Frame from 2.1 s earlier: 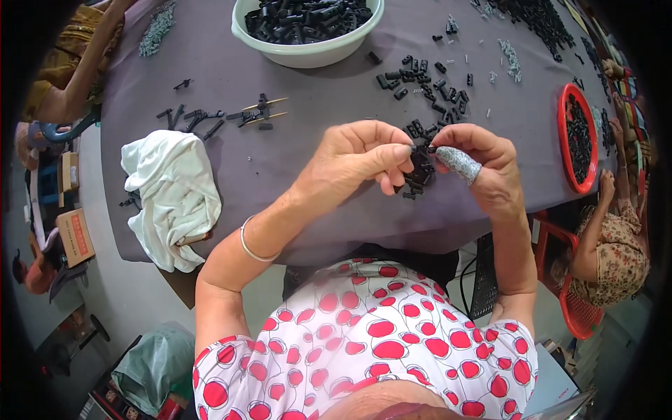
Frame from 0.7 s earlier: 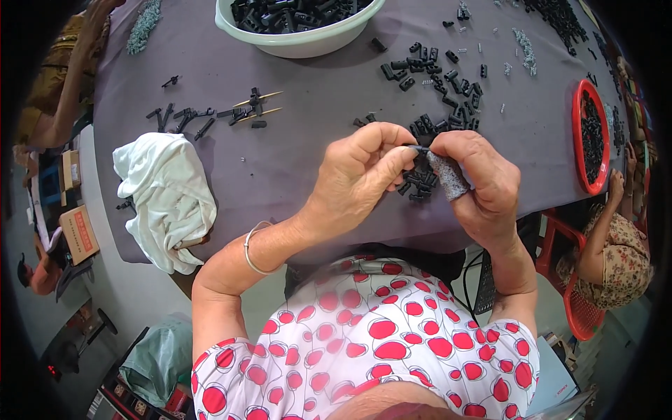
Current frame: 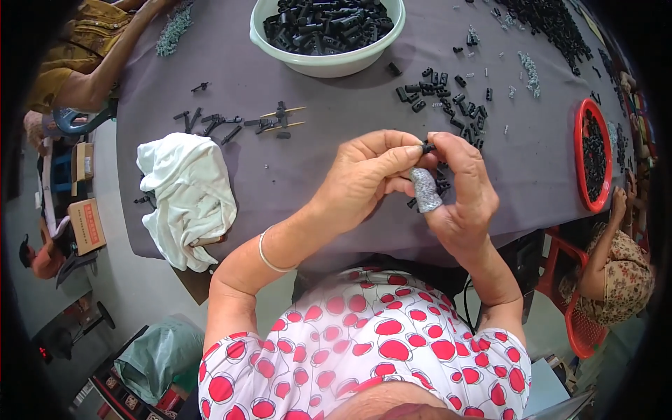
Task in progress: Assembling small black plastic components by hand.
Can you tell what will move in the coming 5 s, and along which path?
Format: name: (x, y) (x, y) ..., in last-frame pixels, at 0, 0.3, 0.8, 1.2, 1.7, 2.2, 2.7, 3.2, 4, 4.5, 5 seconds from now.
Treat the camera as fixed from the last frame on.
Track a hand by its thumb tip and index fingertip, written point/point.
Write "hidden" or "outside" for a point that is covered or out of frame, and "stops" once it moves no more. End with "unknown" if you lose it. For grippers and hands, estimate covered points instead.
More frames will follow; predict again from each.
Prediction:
black plastic sleeve: (428, 147) (429, 154) (426, 157) (424, 159) (423, 163) (421, 167) (364, 75) hidden hidden hidden hidden
small black plastic plunger: hidden hidden hidden hidden hidden hidden hidden hidden (398, 99) (401, 131) (407, 143)
left hand: (409, 145)/(423, 144) (410, 146)/(426, 147) (415, 159)/(423, 159) (414, 168)/(420, 168) (399, 151)/(411, 156) (417, 178)/(416, 181) (358, 89)/(351, 76) (347, 55)/(346, 40) (393, 103)/(394, 93) (397, 137)/(395, 124) (399, 148)/(400, 137)
right hand: (427, 174)/(438, 134) (427, 171)/(438, 136) (418, 177)/(433, 144) (415, 181)/(427, 150) (421, 174)/(439, 157) (424, 192)/(434, 148) (415, 160)/(421, 115) (463, 143)/(460, 129) (454, 121)/(447, 110) (446, 124)/(442, 116) (444, 167)/(445, 155)

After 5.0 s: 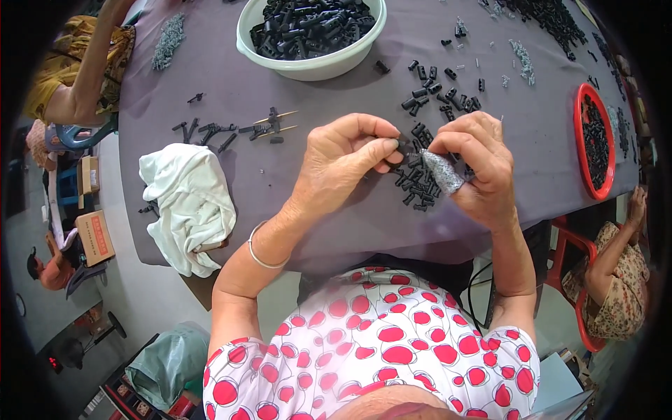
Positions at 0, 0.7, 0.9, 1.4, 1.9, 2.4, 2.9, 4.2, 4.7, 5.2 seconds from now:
small black plastic plunger: (400, 141) (396, 150) (400, 153) (403, 160) (418, 212) (426, 197) (394, 145) (393, 134) (410, 156) (406, 156)
black plastic sleeve: hidden hidden hidden hidden hidden hidden hidden (421, 142) (423, 155) (415, 157)
left hand: (391, 147)/(393, 135) (394, 158)/(397, 139) (396, 161)/(399, 143) (395, 166)/(395, 136) (414, 217)/(419, 189) (417, 196)/(423, 188) (384, 146)/(397, 145) (380, 133)/(390, 135) (400, 152)/(406, 157) (398, 152)/(404, 160)
right hand: (439, 163)/(438, 150) (432, 167)/(431, 149) (429, 167)/(428, 149) (428, 173)/(419, 153) (429, 221)/(424, 198) (435, 209)/(434, 188) (456, 153)/(452, 137) (432, 163)/(429, 144) (440, 173)/(430, 147) (434, 180)/(426, 153)

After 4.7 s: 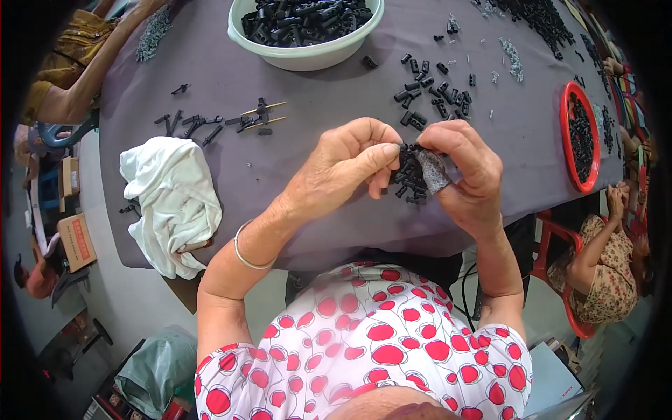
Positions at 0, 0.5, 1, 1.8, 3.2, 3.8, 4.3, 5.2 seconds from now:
black plastic sleeve: (416, 147) (408, 149) (408, 147) (391, 140) (393, 135) (403, 156) (410, 173) (332, 10)
left hand: (394, 143)/(398, 150) (392, 144)/(396, 153) (391, 149)/(392, 151) (381, 143)/(381, 147) (383, 136)/(391, 139) (370, 128)/(378, 131) (400, 174)/(397, 179) (325, 25)/(311, 12)
right hand: (432, 166)/(424, 139) (426, 172)/(420, 145) (428, 163)/(420, 143) (414, 160)/(403, 137) (394, 156)/(396, 117) (407, 156)/(409, 121) (403, 188)/(414, 161) (433, 156)/(428, 138)

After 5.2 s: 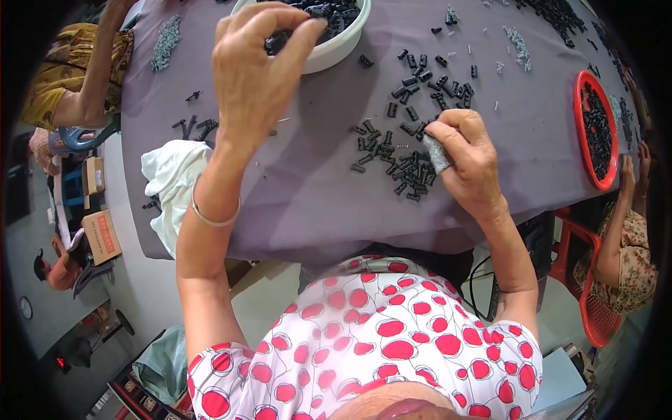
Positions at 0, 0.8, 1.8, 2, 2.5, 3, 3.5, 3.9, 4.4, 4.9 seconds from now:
small black plastic plunger: hidden (391, 110) (407, 147) (411, 156) (408, 181) (411, 161) (408, 147) (407, 141) (401, 145) (399, 144)
black plastic sleeve: hidden hidden hidden hidden hidden (425, 78) (432, 90) (421, 136) (411, 144) (407, 144)
left hand: (312, 31)/(299, 19) (385, 116)/(372, 106) (395, 150)/(396, 138) (401, 156)/(405, 152) (398, 178)/(405, 177) (400, 160)/(406, 161) (393, 147)/(403, 149) (392, 141)/(402, 142) (394, 149)/(397, 144) (395, 152)/(390, 144)
right hand: (437, 152)/(429, 133) (439, 148)/(438, 132) (440, 163)/(421, 138) (429, 170)/(423, 143) (428, 188)/(420, 164) (450, 88)/(434, 77) (438, 97)/(430, 85) (435, 143)/(432, 123) (432, 162)/(424, 137) (430, 163)/(420, 139)

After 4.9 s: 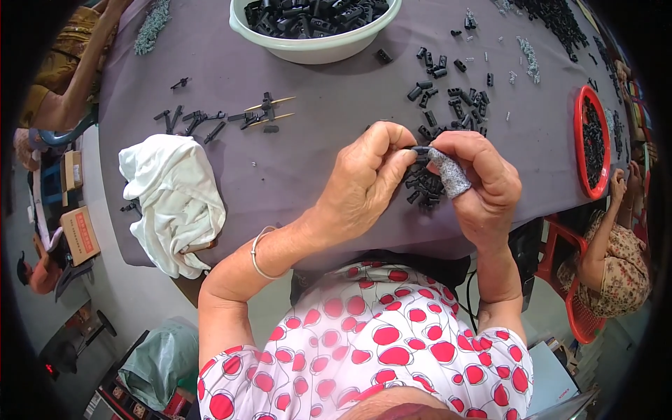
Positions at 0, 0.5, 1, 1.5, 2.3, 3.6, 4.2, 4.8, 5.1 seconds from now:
black plastic sleeve: (423, 150) (413, 144) (419, 139) (423, 144) (415, 140) hidden (366, 73) hidden hidden
left hand: (410, 157)/(405, 149) (403, 150)/(400, 146) (403, 140)/(413, 141) (411, 148)/(421, 145) (408, 150)/(413, 147) (397, 156)/(392, 149) (355, 88)/(354, 68) (342, 12)/outside (426, 115)/(412, 106)
right hand: (444, 171)/(440, 147) (434, 163)/(430, 140) (419, 165)/(427, 124) (412, 161)/(428, 130) (409, 161)/(418, 127) (448, 161)/(453, 127) (440, 161)/(439, 143) (485, 136)/(483, 118) (479, 139)/(481, 121)

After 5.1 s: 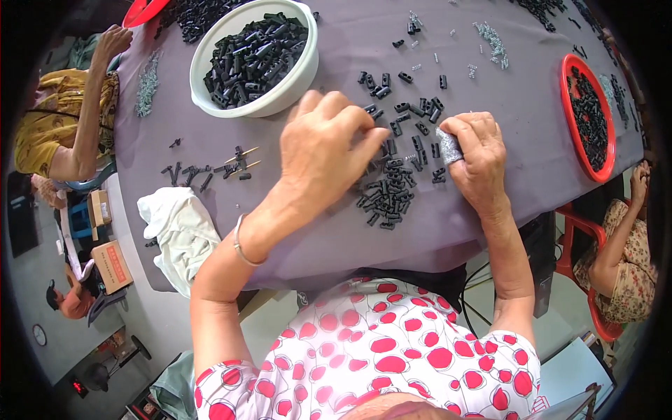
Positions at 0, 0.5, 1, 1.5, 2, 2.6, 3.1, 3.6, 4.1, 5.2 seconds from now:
small black plastic plunger: hidden (402, 122) (379, 175) (377, 178) (393, 234) (396, 221) (402, 226) (403, 225) (372, 176) (372, 175)
black plastic sleeve: hidden hidden hidden hidden hidden hidden hidden (371, 102) (392, 145) (380, 175)
left hand: (379, 136)/(363, 130) (393, 130)/(390, 119) (377, 182)/(370, 168) (374, 186)/(369, 168) (388, 241)/(395, 229) (387, 224)/(393, 217) (395, 231)/(399, 224) (396, 232)/(401, 225) (362, 182)/(372, 173) (368, 187)/(369, 172)
right hand: (450, 145)/(445, 126) (453, 140)/(448, 124) (419, 184)/(407, 170) (419, 194)/(391, 169) (405, 246)/(394, 226) (439, 160)/(428, 141) (425, 130)/(406, 113) (408, 118)/(378, 103) (401, 147)/(395, 131) (396, 189)/(393, 167)

